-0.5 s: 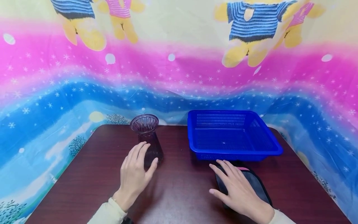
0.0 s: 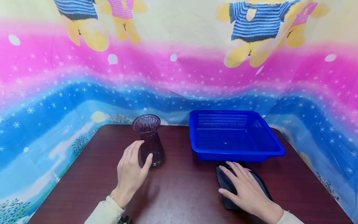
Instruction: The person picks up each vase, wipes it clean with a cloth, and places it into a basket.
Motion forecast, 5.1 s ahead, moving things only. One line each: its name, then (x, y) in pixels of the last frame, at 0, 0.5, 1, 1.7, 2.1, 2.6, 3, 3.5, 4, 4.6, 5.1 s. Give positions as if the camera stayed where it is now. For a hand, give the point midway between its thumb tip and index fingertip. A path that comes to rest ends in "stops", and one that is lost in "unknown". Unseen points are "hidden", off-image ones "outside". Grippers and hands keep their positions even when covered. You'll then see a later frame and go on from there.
left hand: (148, 148) (143, 142) (142, 136) (145, 129) (149, 129) (153, 130) (153, 132) stops
right hand: (221, 178) (227, 178) (230, 179) (233, 179) (234, 182) (234, 182) (234, 182) (234, 184) (233, 185) (234, 183) (239, 183)

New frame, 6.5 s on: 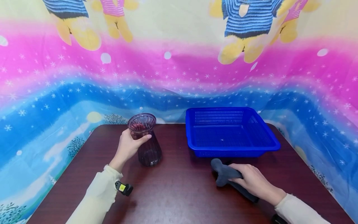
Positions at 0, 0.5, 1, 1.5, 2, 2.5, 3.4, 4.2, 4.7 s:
dark gray cloth: (230, 176) (226, 175) (217, 176) (209, 173) (199, 172) (189, 169) (177, 159) (166, 149) (162, 144)
right hand: (228, 175) (225, 171) (213, 172) (206, 169) (196, 167) (187, 163) (176, 155) (165, 145) (163, 141)

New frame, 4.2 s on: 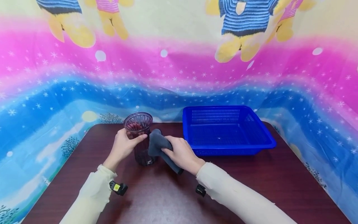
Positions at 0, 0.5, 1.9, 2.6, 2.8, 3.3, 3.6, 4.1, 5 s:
dark gray cloth: (163, 148) (159, 144) (158, 147) (161, 156) (162, 157) (165, 162) (165, 161) (162, 158) (158, 146)
right hand: (162, 145) (160, 140) (159, 145) (162, 157) (163, 158) (167, 163) (167, 163) (163, 157) (158, 145)

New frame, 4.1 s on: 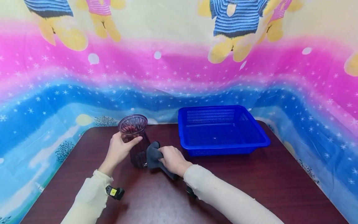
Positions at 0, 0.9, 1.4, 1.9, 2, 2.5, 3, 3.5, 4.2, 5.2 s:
dark gray cloth: (158, 159) (153, 148) (152, 147) (152, 148) (152, 149) (155, 156) (157, 161) (158, 164) (158, 162) (152, 150)
right hand: (159, 158) (153, 147) (152, 145) (152, 148) (152, 149) (156, 156) (160, 163) (160, 167) (159, 163) (153, 149)

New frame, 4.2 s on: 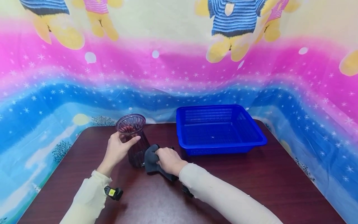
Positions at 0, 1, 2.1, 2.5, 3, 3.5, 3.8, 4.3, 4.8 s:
dark gray cloth: (156, 161) (151, 149) (150, 147) (151, 150) (154, 156) (156, 161) (157, 161) (157, 161) (155, 158)
right hand: (158, 162) (152, 148) (150, 146) (152, 150) (156, 158) (159, 163) (160, 164) (159, 163) (157, 157)

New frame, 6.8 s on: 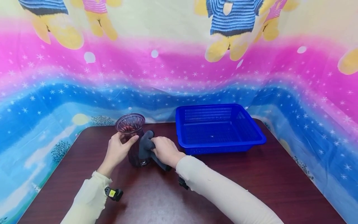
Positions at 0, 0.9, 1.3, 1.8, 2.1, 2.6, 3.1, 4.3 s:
dark gray cloth: (151, 148) (155, 158) (157, 161) stops
right hand: (152, 148) (157, 159) stops

